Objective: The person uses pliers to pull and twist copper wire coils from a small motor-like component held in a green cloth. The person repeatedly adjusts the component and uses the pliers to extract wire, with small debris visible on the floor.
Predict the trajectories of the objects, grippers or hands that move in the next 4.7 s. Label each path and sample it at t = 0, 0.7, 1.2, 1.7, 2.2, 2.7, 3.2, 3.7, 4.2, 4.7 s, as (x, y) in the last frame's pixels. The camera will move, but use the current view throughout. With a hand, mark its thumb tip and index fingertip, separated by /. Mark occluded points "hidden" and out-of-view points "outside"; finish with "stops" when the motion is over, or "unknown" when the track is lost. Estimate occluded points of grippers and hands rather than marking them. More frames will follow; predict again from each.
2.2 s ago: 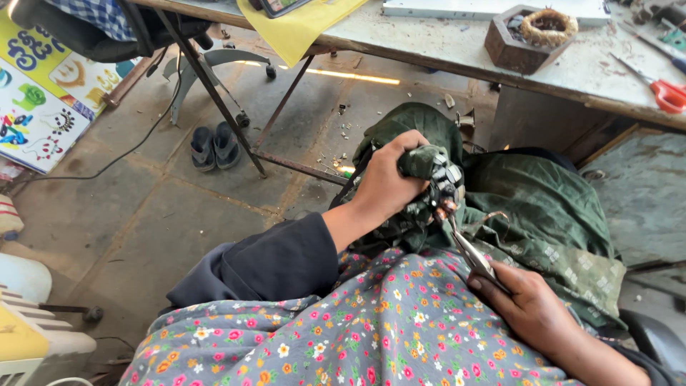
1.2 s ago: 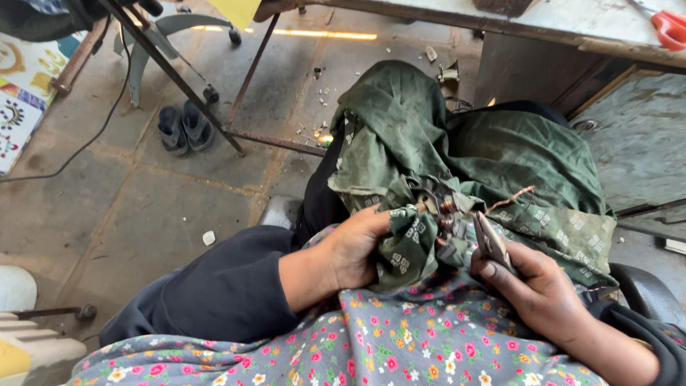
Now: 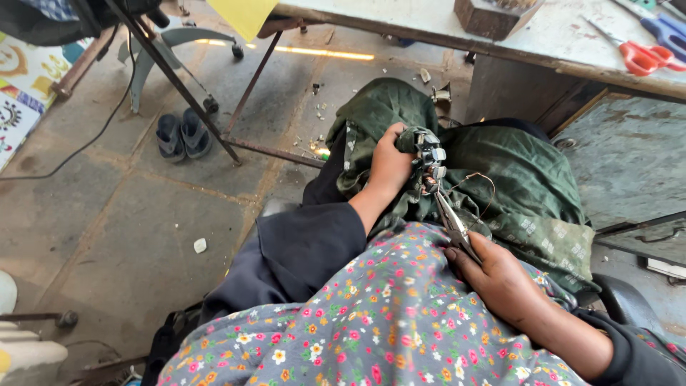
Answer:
metal needle-nose pliers: (456, 227) (571, 220) (512, 263) (490, 275) (497, 275) (492, 277) (489, 274) (497, 270) (507, 262) (523, 233)
motor stator with copper coils: (431, 161) (468, 175) (451, 186) (452, 208) (456, 208) (453, 210) (456, 209) (475, 210) (479, 204) (492, 197)
green patterned cloth: (413, 172) (449, 190) (472, 199) (483, 204) (488, 203) (489, 203) (491, 199) (495, 199) (483, 187) (476, 199)
strand of copper wire: (480, 177) (601, 153) (584, 178) (540, 259) (553, 263) (552, 277) (557, 267) (577, 264) (589, 251) (538, 287)
left hand: (429, 146)/(423, 134) (493, 181)/(504, 186) (504, 217)/(514, 216) (506, 228)/(516, 219) (511, 245)/(524, 225) (509, 252)/(525, 225) (507, 249)/(529, 222) (519, 246)/(536, 227) (523, 210)/(534, 213) (482, 162)/(502, 177)
right hand: (451, 256)/(451, 251) (567, 258)/(539, 242) (527, 301)/(502, 281) (506, 315)/(486, 304) (514, 313)/(473, 288) (507, 314)/(472, 286) (505, 304)/(470, 275) (513, 308)/(481, 274) (510, 307)/(479, 279) (493, 255)/(496, 240)

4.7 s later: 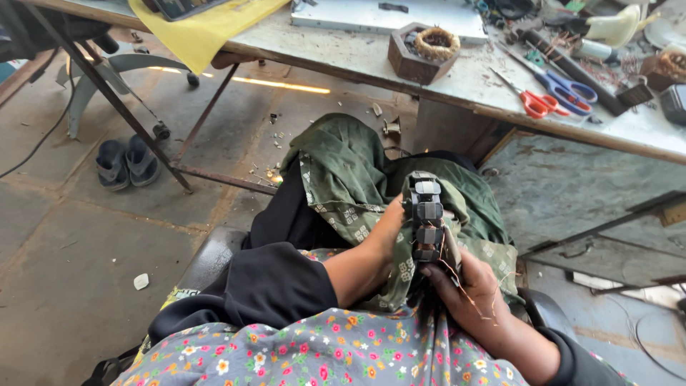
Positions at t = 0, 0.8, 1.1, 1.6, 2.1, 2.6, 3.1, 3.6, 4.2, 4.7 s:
metal needle-nose pliers: (452, 249) (480, 201) (440, 219) (482, 211) (468, 226) (463, 229) (465, 222) (474, 215) (456, 222) (444, 232)
motor stator with copper coils: (427, 218) (429, 182) (388, 145) (430, 203) (407, 174) (417, 176) (432, 191) (441, 195) (421, 184) (419, 196)
green patterned cloth: (413, 220) (403, 181) (369, 157) (409, 195) (388, 183) (395, 174) (408, 182) (414, 184) (401, 189) (400, 194)
strand of copper wire: (467, 297) (482, 281) (487, 275) (529, 169) (490, 144) (526, 158) (540, 179) (544, 184) (533, 177) (469, 193)
left hand: (416, 186)/(434, 200) (401, 163)/(392, 145) (379, 141)/(361, 124) (407, 178)/(397, 148) (394, 166)/(384, 142) (402, 164)/(395, 137) (420, 175)/(410, 147) (426, 186)/(419, 157) (409, 178)/(402, 151) (408, 186)/(409, 164)
right hand: (429, 270)/(430, 256) (466, 223)/(462, 239) (443, 255)/(439, 257) (479, 221)/(454, 219) (462, 235)/(437, 224) (455, 244)/(443, 232) (459, 243)/(455, 234) (463, 236)/(463, 226) (448, 239)/(457, 236) (447, 253)/(458, 248)

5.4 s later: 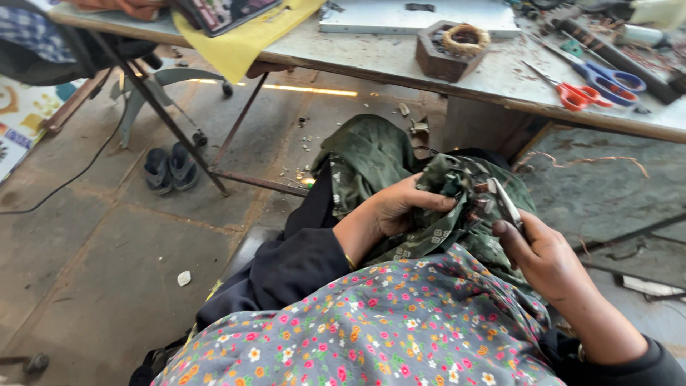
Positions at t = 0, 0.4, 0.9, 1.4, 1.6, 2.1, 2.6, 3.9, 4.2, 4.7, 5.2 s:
metal needle-nose pliers: (508, 207) (502, 215) (515, 219) (504, 223) (498, 225) (492, 246) (473, 241) (473, 239) (477, 240) (475, 240) (485, 237)
motor stator with copper coils: (476, 197) (469, 187) (464, 206) (462, 194) (463, 197) (468, 212) (455, 190) (439, 178) (449, 193) (459, 213) (466, 208)
green patterned cloth: (445, 204) (440, 185) (440, 179) (439, 174) (438, 174) (442, 184) (431, 183) (415, 167) (426, 173) (445, 190) (445, 187)
strand of copper wire: (579, 162) (582, 174) (585, 215) (599, 193) (592, 190) (501, 168) (521, 182) (492, 165) (500, 164) (492, 167) (507, 162)
left hand: (449, 204)/(463, 184) (448, 192)/(446, 157) (455, 193)/(448, 167) (455, 188)/(449, 162) (454, 186)/(448, 159) (465, 204)/(457, 180) (440, 182)/(428, 149) (436, 160)/(420, 147) (447, 176)/(436, 158) (447, 193)/(450, 169) (445, 195)/(452, 164)
right hand: (500, 226)/(500, 230) (495, 231)/(504, 231) (510, 238)/(513, 227) (505, 246)/(495, 232) (500, 248)/(499, 230) (491, 255)/(478, 272) (466, 253)/(458, 263) (466, 260)/(448, 242) (471, 259)/(453, 241) (467, 261)/(463, 261) (478, 258)/(468, 243)

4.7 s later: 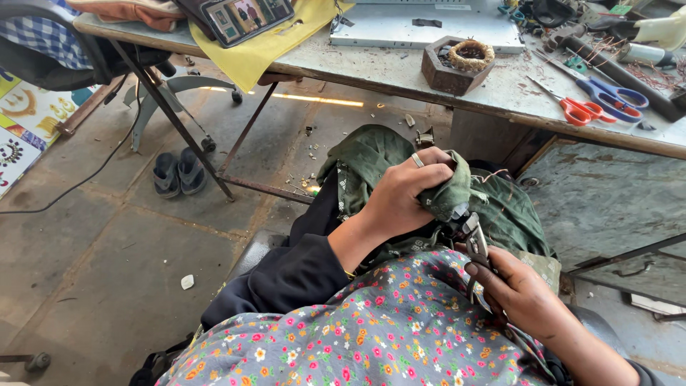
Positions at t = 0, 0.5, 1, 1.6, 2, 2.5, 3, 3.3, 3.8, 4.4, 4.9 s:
metal needle-nose pliers: (477, 247) (487, 243) (483, 250) (474, 254) (481, 234) (459, 245) (476, 222) (460, 223) stops
motor stator with copper coils: (461, 219) (467, 215) (465, 225) (463, 238) (451, 200) (436, 205) (451, 196) (436, 207) stops
green patterned cloth: (447, 196) (447, 193) (451, 200) (449, 210) (425, 194) (420, 186) (431, 189) (417, 197) stops
strand of copper wire: (493, 175) (509, 170) (511, 170) (515, 188) (521, 199) (508, 209) (498, 206) hidden hidden hidden hidden
left hand: (448, 200)/(451, 176) (447, 201)/(454, 171) (449, 209)/(460, 180) (449, 214)/(451, 187) (441, 196)/(434, 170) (428, 188)/(421, 162) (436, 188)/(432, 163) (427, 199)/(425, 175) stops
right hand: (470, 267)/(465, 267) (480, 265)/(470, 249) (478, 269)/(482, 262) (465, 263)/(469, 259) (477, 253)/(492, 253) (465, 271)/(486, 269) (473, 236)/(470, 248) (460, 241)/(460, 251) (457, 249)/(455, 244) stops

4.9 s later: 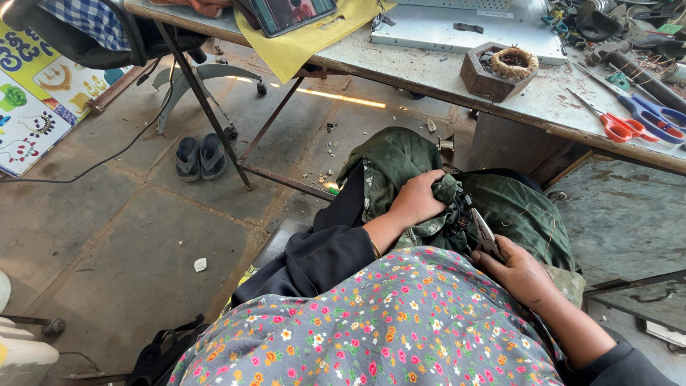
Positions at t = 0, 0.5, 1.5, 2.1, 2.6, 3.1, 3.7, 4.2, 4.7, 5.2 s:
metal needle-nose pliers: (483, 234) (484, 234) (484, 235) (484, 235) (487, 234) (510, 240) (491, 243) (542, 230) (517, 240) (543, 226)
motor stator with copper coils: (461, 210) (461, 210) (461, 212) (461, 211) (463, 211) (495, 206) (476, 188) (494, 205) (476, 190) (489, 204)
green patterned cloth: (445, 197) (445, 196) (445, 198) (445, 198) (447, 197) (471, 199) (452, 188) (470, 190) (455, 180) (465, 191)
strand of copper wire: hidden hidden hidden hidden hidden (540, 226) (524, 213) (524, 206) (568, 210) (529, 206)
left hand: (451, 202)/(450, 179) (451, 202)/(449, 177) (452, 202)/(450, 176) (451, 203)/(451, 179) (457, 203)/(456, 180) (482, 201)/(478, 177) (466, 186)/(458, 159) (470, 185)/(464, 159) (460, 176)/(455, 149) (471, 191)/(471, 155)
right hand: (477, 256)/(477, 246) (476, 255)/(477, 245) (476, 256)/(478, 247) (478, 256)/(479, 249) (482, 252)/(480, 252) (497, 261)/(486, 251) (486, 272)/(469, 260) (533, 249)/(514, 240) (508, 263)/(497, 252) (532, 244)/(516, 240)

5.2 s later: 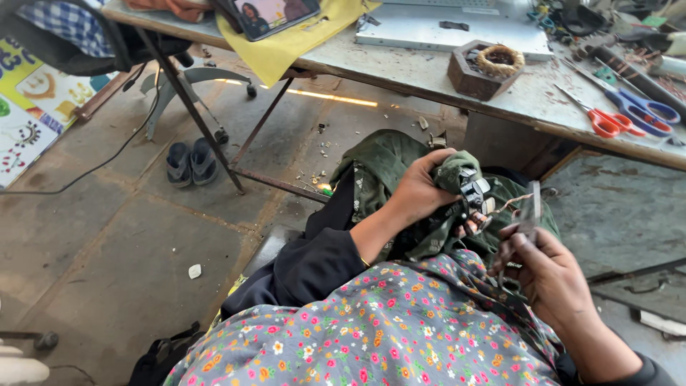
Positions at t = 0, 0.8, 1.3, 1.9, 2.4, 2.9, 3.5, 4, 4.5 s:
metal needle-nose pliers: (530, 220) (489, 237) (498, 242) (493, 252) (496, 235) (494, 230) (472, 244) (498, 227) (479, 235)
motor stator with copper coils: (476, 200) (455, 181) (487, 213) (473, 207) (463, 197) (463, 199) (459, 200) (474, 191) (463, 193)
green patterned cloth: (452, 188) (432, 174) (469, 187) (453, 182) (443, 190) (440, 192) (444, 177) (451, 177) (441, 176)
strand of copper wire: (514, 200) (486, 181) hidden hidden hidden hidden hidden hidden hidden
left hand: (458, 187)/(457, 152) (446, 167)/(441, 143) (470, 198)/(470, 159) (474, 184)/(458, 165) (455, 189)/(447, 160) (453, 191)/(449, 167) (444, 176)/(442, 148) (458, 176)/(455, 148) (453, 178)/(446, 150)
right hand: (519, 238)/(503, 235) (485, 262)/(474, 236) (494, 270)/(492, 248) (492, 269)/(483, 286) (492, 257)/(492, 263) (494, 252)/(506, 246) (473, 267)/(467, 272) (493, 240)/(483, 253) (476, 252)/(473, 265)

